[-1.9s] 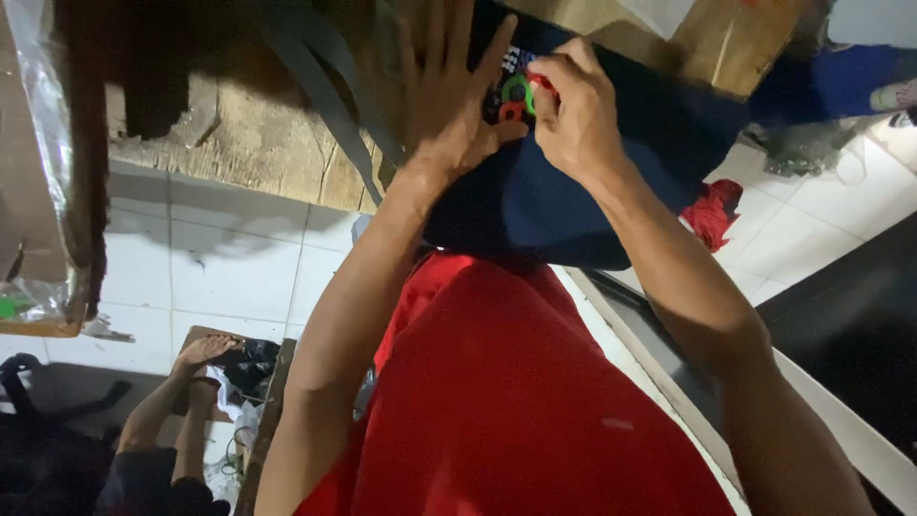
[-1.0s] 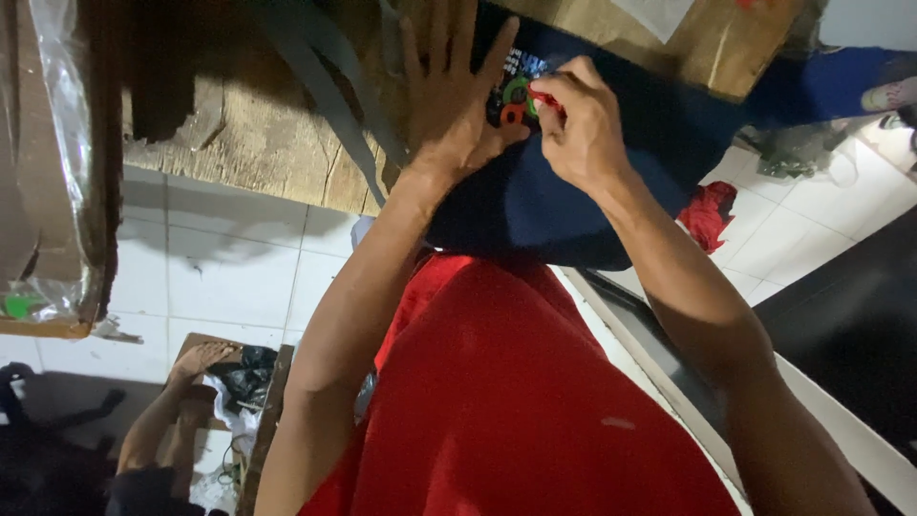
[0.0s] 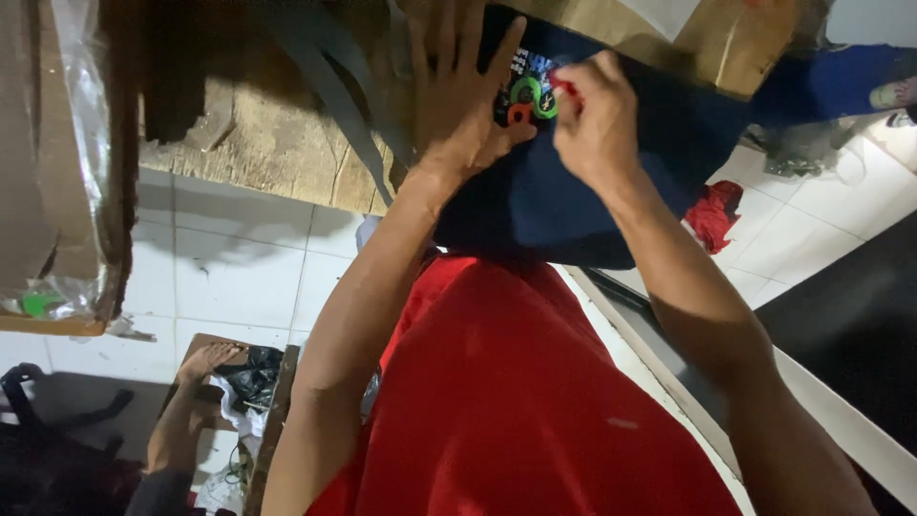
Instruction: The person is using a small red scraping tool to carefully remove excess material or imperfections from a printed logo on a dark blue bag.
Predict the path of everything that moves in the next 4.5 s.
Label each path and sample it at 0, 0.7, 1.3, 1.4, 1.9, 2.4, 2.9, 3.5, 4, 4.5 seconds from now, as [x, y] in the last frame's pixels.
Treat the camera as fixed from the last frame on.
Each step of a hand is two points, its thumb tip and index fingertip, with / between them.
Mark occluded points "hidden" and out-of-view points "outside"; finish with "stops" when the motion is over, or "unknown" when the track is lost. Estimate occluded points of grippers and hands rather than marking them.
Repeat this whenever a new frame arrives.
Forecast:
small red cloth wad: [563, 87] [553, 108] [567, 93] [564, 88] [569, 86] [563, 92] [550, 84] [549, 79] [550, 77] [556, 82]
right hand: [566, 91]/[558, 77] [548, 105]/[540, 95] [557, 94]/[556, 75] [565, 92]/[559, 81] [575, 90]/[565, 77] [558, 90]/[547, 82] [552, 88]/[541, 72] [554, 78]/[542, 71] [549, 74]/[539, 68] [557, 85]/[554, 81]

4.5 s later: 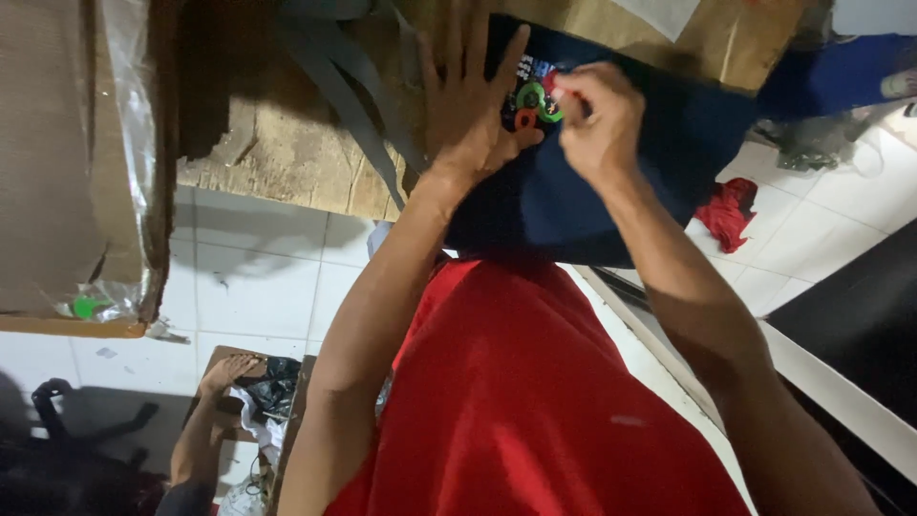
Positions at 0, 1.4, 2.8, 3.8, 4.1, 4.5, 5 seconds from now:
small red cloth wad: [559, 86] [570, 95] [557, 127] [571, 108] [574, 109] [572, 111] [573, 118]
right hand: [560, 89]/[557, 85] [560, 106]/[572, 80] [562, 124]/[554, 126] [572, 104]/[569, 102] [570, 106]/[566, 107] [567, 107]/[572, 103] [569, 114]/[566, 105]

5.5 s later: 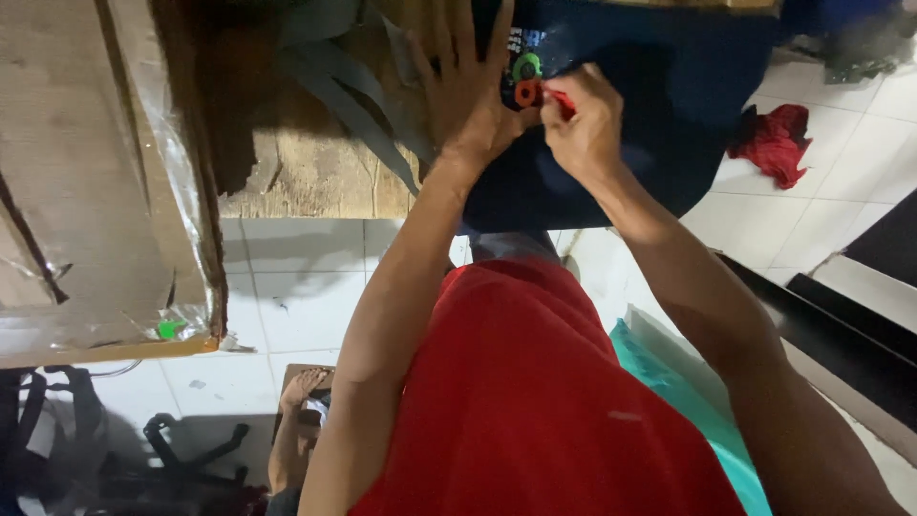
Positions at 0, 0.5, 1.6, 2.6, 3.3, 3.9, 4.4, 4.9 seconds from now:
small red cloth wad: [559, 99] [577, 88] [575, 87] [556, 84] [553, 79] [579, 69] [571, 124] [553, 84]
left hand: [558, 95]/[506, 3] [556, 110]/[508, 4] [558, 111]/[505, 2] [550, 87]/outside [544, 91]/outside [563, 111]/[506, 4] [574, 132]/[569, 105] [538, 142]/[524, 105]
right hand: [557, 96]/[546, 93] [565, 78]/[565, 79] [562, 78]/[564, 78] [540, 74]/[541, 70] [537, 67]/[540, 65] [565, 69]/[578, 39] [589, 135]/[592, 118] [569, 70]/[554, 79]

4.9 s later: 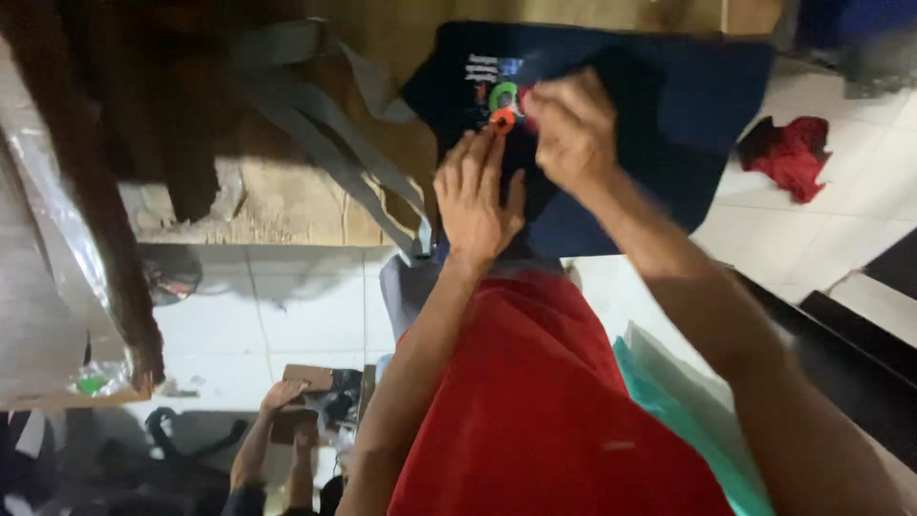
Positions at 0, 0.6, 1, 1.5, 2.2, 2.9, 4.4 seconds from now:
small red cloth wad: [529, 105] [525, 51] [517, 85] [524, 83] [533, 79] [562, 40] [553, 56]
left hand: [517, 162]/[500, 124] [522, 165]/[512, 118] [525, 163]/[512, 113] [523, 161]/[512, 112] [522, 161]/[512, 113] [523, 150]/[513, 102] [538, 133]/[463, 34]
right hand: [546, 90]/[530, 99] [543, 59]/[535, 79] [542, 57]/[533, 81] unknown

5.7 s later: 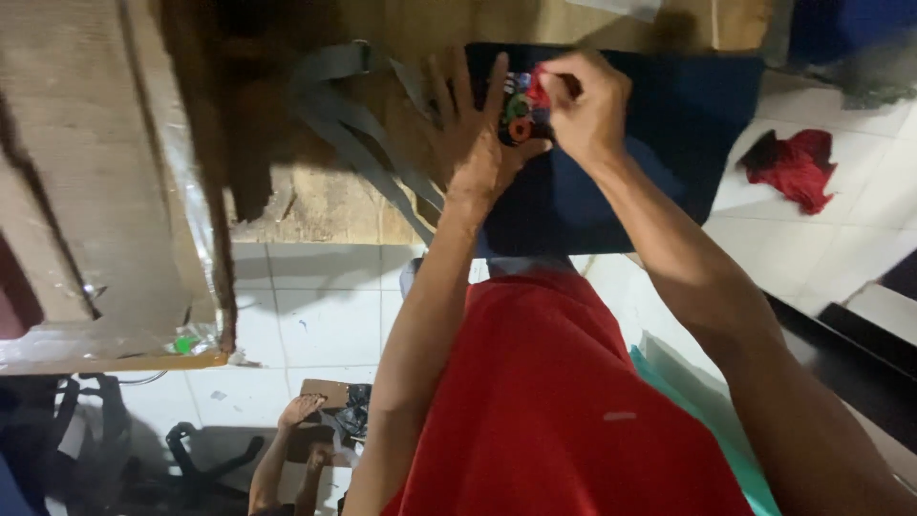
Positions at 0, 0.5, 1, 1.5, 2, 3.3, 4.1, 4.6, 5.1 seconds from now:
small red cloth wad: [540, 87] [512, 108] [525, 92] [532, 87] [512, 106] [525, 115] [574, 168] [524, 104] hidden
left hand: [554, 142]/[501, 56] [542, 129]/[499, 56] [551, 139]/[502, 55] [553, 141]/[500, 55] [545, 138]/[502, 56] [553, 138]/[500, 55] [569, 197]/[566, 173] [539, 139]/[491, 73] [542, 140]/[492, 73]
right hand: [542, 77]/[534, 78] [531, 78]/[522, 81] [541, 77]/[537, 78] [536, 71]/[535, 77] [528, 83]/[523, 89] [533, 101]/[534, 89] [570, 181]/[571, 166] [534, 103]/[524, 97] [544, 116]/[534, 109]

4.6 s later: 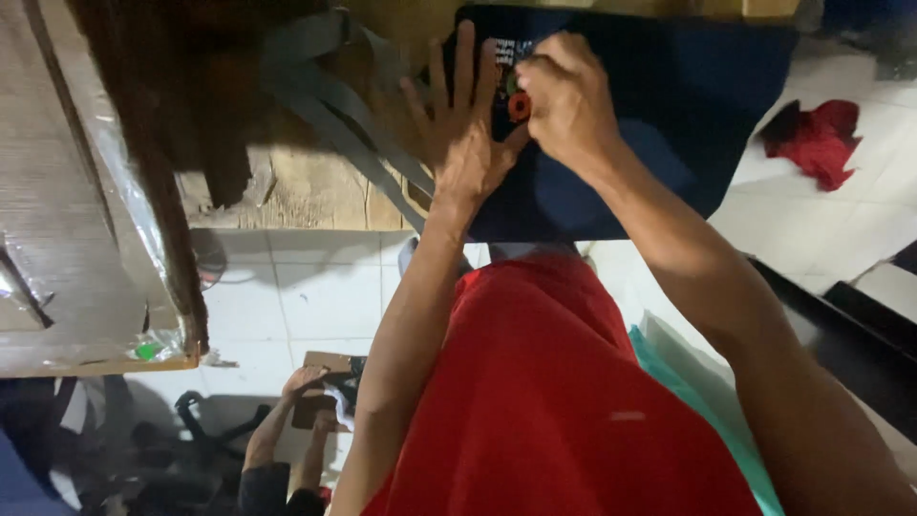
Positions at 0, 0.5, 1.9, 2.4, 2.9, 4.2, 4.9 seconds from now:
small red cloth wad: [521, 76] hidden [517, 79] [538, 64] [517, 88] [526, 92] [533, 79]
left hand: [537, 115]/[486, 39] [540, 116]/[486, 39] [546, 112]/[505, 36] stops
right hand: [532, 74]/[521, 68] [544, 88]/[533, 81] [536, 77]/[522, 85] [549, 71]/[532, 77] [530, 77]/[521, 89] [545, 91]/[533, 105] [547, 91]/[532, 98]

